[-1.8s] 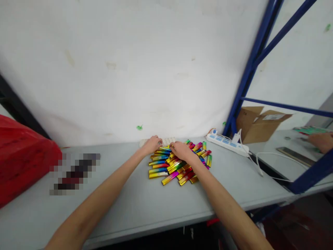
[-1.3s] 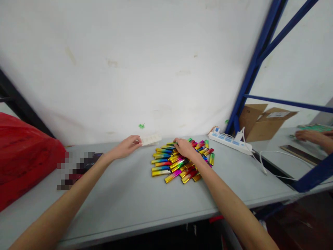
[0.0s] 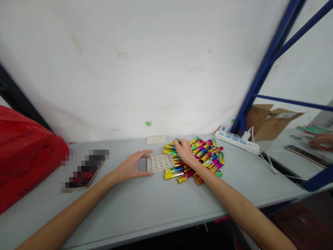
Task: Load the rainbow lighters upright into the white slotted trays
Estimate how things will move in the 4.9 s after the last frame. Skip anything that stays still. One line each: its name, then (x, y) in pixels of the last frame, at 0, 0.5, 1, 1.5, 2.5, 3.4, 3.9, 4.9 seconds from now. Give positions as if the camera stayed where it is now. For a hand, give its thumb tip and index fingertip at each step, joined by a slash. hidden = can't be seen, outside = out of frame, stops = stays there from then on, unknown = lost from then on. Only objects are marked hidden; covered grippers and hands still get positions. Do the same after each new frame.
green and gold lighter: (178, 142) (156, 154) (147, 155) stops
blue and gold lighter: hidden hidden hidden (172, 146) (166, 147) (164, 151) (164, 152) (150, 154)
left hand: (151, 174)/(153, 152) (150, 174)/(149, 160) (150, 175)/(150, 159) stops
right hand: (173, 140)/(177, 147) (159, 148)/(163, 154) (148, 155)/(154, 154) (171, 148)/(170, 145) (163, 141)/(162, 146) (156, 149)/(164, 156) (156, 149)/(161, 157) (148, 158)/(154, 154)

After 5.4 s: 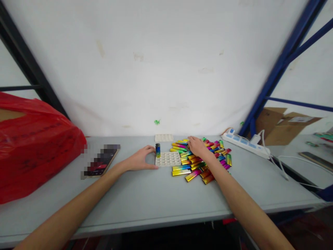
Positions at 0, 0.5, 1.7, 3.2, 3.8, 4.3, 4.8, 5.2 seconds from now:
silver and gold lighter: (189, 141) (189, 140) (173, 146) (158, 152) stops
magenta and gold lighter: hidden hidden hidden hidden (182, 145) (182, 138) (174, 144) (173, 150)
right hand: (189, 142)/(188, 141) (189, 140)/(189, 140) (170, 144)/(175, 153) (163, 151)/(166, 151) (182, 147)/(183, 147) (180, 135)/(181, 137) (172, 137)/(171, 147) (171, 143)/(173, 154)

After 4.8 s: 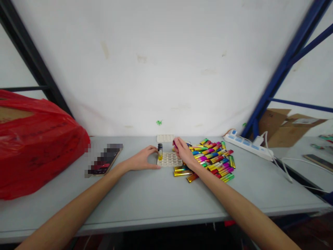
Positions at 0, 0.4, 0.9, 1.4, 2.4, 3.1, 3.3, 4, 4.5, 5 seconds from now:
magenta and gold lighter: (175, 144) (174, 150) (167, 152) (161, 157) stops
silver and gold lighter: hidden hidden hidden hidden (181, 172) (170, 146) (173, 147) (175, 150) (167, 157) (162, 158)
right hand: (174, 138)/(173, 147) (173, 143)/(175, 154) (164, 150)/(167, 155) (158, 156)/(162, 156) (174, 167)/(176, 165) (169, 146)/(169, 141) (168, 146)/(170, 145) (170, 144)/(176, 155) (162, 154)/(167, 159) (157, 163)/(163, 160)

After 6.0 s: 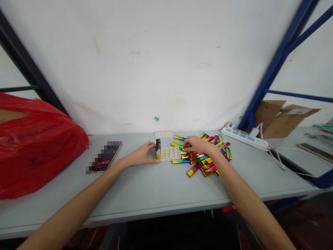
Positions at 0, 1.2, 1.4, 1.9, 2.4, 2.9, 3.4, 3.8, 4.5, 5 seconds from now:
blue and gold lighter: (186, 147) (176, 140) (176, 139) (178, 140) (174, 141) (176, 141) (167, 144) (164, 145) stops
right hand: (184, 150)/(184, 150) (172, 141)/(173, 139) (171, 138)/(174, 138) (172, 139)/(179, 146) (167, 140)/(174, 147) (169, 140)/(174, 147) (165, 143)/(168, 146) (163, 147)/(165, 148) (181, 148)/(180, 144) (181, 148)/(182, 147)

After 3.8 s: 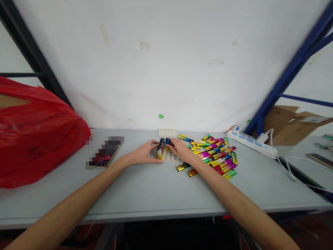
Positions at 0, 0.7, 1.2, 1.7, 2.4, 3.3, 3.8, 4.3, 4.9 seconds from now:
green and gold lighter: hidden (184, 146) (184, 146) (182, 139) (181, 138) (173, 149) (167, 145) stops
right hand: (166, 146)/(169, 147) (184, 148)/(184, 145) (184, 149)/(185, 147) (182, 138)/(182, 136) (176, 135)/(177, 142) (168, 144)/(173, 149) (164, 148)/(171, 149) (188, 141)/(188, 139) (185, 145)/(186, 143)

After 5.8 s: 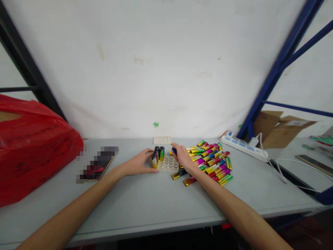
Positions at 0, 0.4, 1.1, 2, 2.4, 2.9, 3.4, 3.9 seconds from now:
blue and gold lighter: (173, 151) (172, 151) (163, 156) stops
right hand: (172, 142)/(174, 156) (171, 142)/(169, 156) (160, 156)/(164, 157) (159, 160)/(167, 160) (181, 148)/(181, 148) (179, 136)/(180, 137) (167, 145)/(176, 154) (166, 148)/(174, 155)

